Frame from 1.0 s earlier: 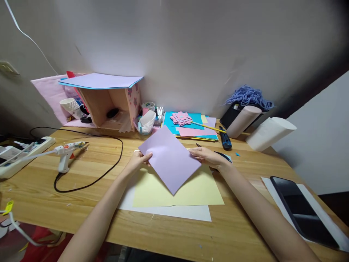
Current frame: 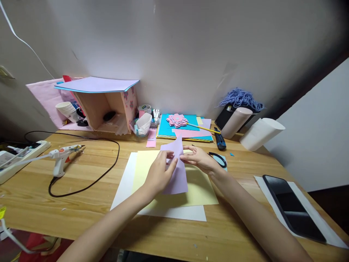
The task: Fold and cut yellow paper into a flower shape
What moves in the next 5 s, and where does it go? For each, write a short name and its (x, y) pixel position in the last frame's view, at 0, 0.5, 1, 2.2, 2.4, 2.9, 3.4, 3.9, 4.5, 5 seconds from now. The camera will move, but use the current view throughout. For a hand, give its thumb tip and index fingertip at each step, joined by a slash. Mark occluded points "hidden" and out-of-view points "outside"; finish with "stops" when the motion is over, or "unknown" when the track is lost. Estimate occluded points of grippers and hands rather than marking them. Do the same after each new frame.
purple paper sheet: (176, 169) (185, 175) (168, 178) (171, 178) (172, 179) (171, 178) (176, 182) (167, 165) (171, 181) (173, 183)
left hand: (177, 159)/(176, 156) (186, 162)/(178, 144) (135, 176)/(135, 161) (167, 161)/(167, 150) (167, 161)/(167, 150) (163, 158)/(164, 151) (187, 144)/(193, 133) (150, 138)/(142, 143) (155, 169)/(153, 155) (167, 163)/(169, 154)
right hand: (181, 157)/(180, 149) (182, 154)/(189, 157) (199, 164)/(205, 168) (196, 159)/(203, 166) (197, 159)/(203, 166) (197, 159)/(197, 163) (187, 143)/(188, 144) (204, 159)/(200, 163) (198, 161)/(199, 162) (197, 160)/(198, 155)

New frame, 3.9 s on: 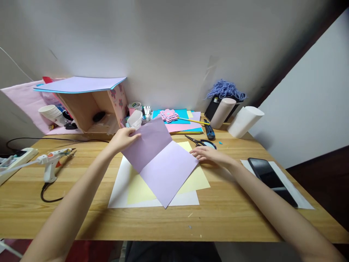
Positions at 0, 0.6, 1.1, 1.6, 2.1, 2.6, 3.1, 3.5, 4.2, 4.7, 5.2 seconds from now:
purple paper sheet: (159, 159) (165, 173) (166, 174) (166, 175) (164, 170) (166, 169) (166, 167) (164, 164) (147, 167) (147, 167) (150, 170)
purple paper piece: hidden hidden hidden hidden hidden hidden hidden hidden (188, 161) (197, 163) (187, 158)
left hand: (141, 134)/(133, 140) (149, 164)/(146, 151) (160, 157)/(161, 149) (160, 157)/(161, 148) (159, 158)/(159, 147) unknown
right hand: (194, 149)/(190, 154) (188, 152)/(190, 153) (188, 151)/(189, 147) (189, 155)/(191, 149) (187, 152)/(189, 144) (188, 154)/(189, 148) (188, 158)/(190, 150) (188, 156)/(190, 150) (195, 169)/(196, 160) (203, 172)/(206, 164) (199, 161)/(197, 154)

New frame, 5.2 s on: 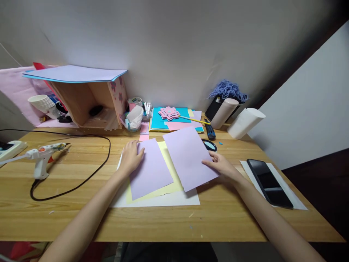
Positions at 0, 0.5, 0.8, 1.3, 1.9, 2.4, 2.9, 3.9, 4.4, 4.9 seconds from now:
purple paper sheet: (151, 169) (149, 169) (143, 169) stops
purple paper piece: (189, 157) (188, 160) (184, 163) (164, 143) (165, 155) (164, 157) (166, 158) (165, 160) stops
left hand: (144, 149)/(140, 142) (136, 151)/(132, 145) (150, 150)/(154, 145) (152, 151)/(154, 150) (159, 157)/(163, 154) (158, 155)/(164, 155) (160, 157)/(163, 159) (158, 157)/(161, 161) (158, 157)/(160, 162) (157, 157)/(155, 163)
right hand: (202, 161)/(199, 154) (201, 158)/(199, 152) (200, 160)/(195, 154) (198, 141)/(185, 145) (183, 163)/(173, 151) (178, 169)/(166, 159) (177, 156)/(175, 149) (168, 158)/(166, 157) stops

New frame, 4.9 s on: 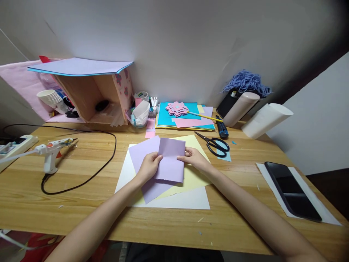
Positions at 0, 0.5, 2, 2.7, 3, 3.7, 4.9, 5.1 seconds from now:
purple paper piece: (171, 160) (171, 160) (169, 151) (169, 148) (168, 147) (177, 142) (165, 134) (172, 137)
left hand: (164, 155)/(162, 162) (164, 156)/(161, 162) (163, 153)/(161, 159) (166, 156)/(165, 159) (165, 156)/(163, 159) (174, 159)/(174, 167) (163, 151)/(162, 161) (168, 154)/(168, 166)
right hand: (178, 156)/(176, 153) (182, 150)/(182, 154) (176, 160)/(177, 166) (175, 164)/(174, 166) (176, 170)/(177, 173) (173, 160)/(172, 163) (191, 142)/(190, 142) (177, 157)/(175, 157)

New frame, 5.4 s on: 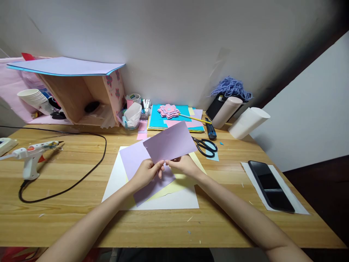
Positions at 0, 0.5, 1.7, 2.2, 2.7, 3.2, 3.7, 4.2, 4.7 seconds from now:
purple paper piece: (170, 143) (160, 138) (158, 145) (159, 151) (160, 163) (164, 158) (165, 160) (168, 160) (168, 161)
left hand: (164, 160)/(164, 173) (156, 155)/(156, 166) (153, 151)/(152, 148) (155, 153)/(154, 158) (155, 157)/(158, 156) (145, 160)/(140, 148) (156, 157)/(156, 144) (161, 154)/(161, 145) (160, 155)/(161, 145)
right hand: (166, 161)/(166, 162) (184, 141)/(185, 142) (172, 152)/(169, 151) (176, 156)/(180, 157) (168, 167)/(181, 162) (180, 151)/(185, 154) stops

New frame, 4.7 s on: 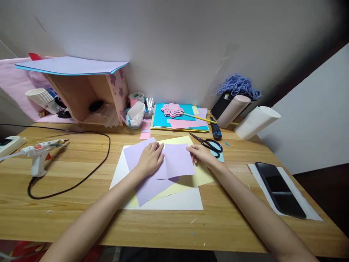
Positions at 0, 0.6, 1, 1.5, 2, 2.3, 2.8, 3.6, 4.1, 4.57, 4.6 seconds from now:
purple paper piece: (172, 161) (179, 161) (188, 158) (176, 166) (172, 168) (172, 169) (177, 172) (183, 143) (185, 143) (182, 152) (182, 152)
left hand: (164, 154)/(165, 144) (161, 154)/(164, 143) (163, 152)/(164, 145) (168, 154)/(167, 162) (163, 151)/(168, 157) (167, 155)/(168, 161) (171, 159)/(167, 167) (186, 151)/(182, 152) (188, 150)/(183, 147) (185, 150)/(182, 147) (185, 150)/(182, 147)
right hand: (184, 148)/(189, 155) (185, 165)/(185, 167) (193, 164)/(190, 161) (185, 160)/(177, 149) (181, 169)/(168, 160) (181, 170)/(168, 162) (179, 167)/(179, 167) (188, 148)/(191, 153) stops

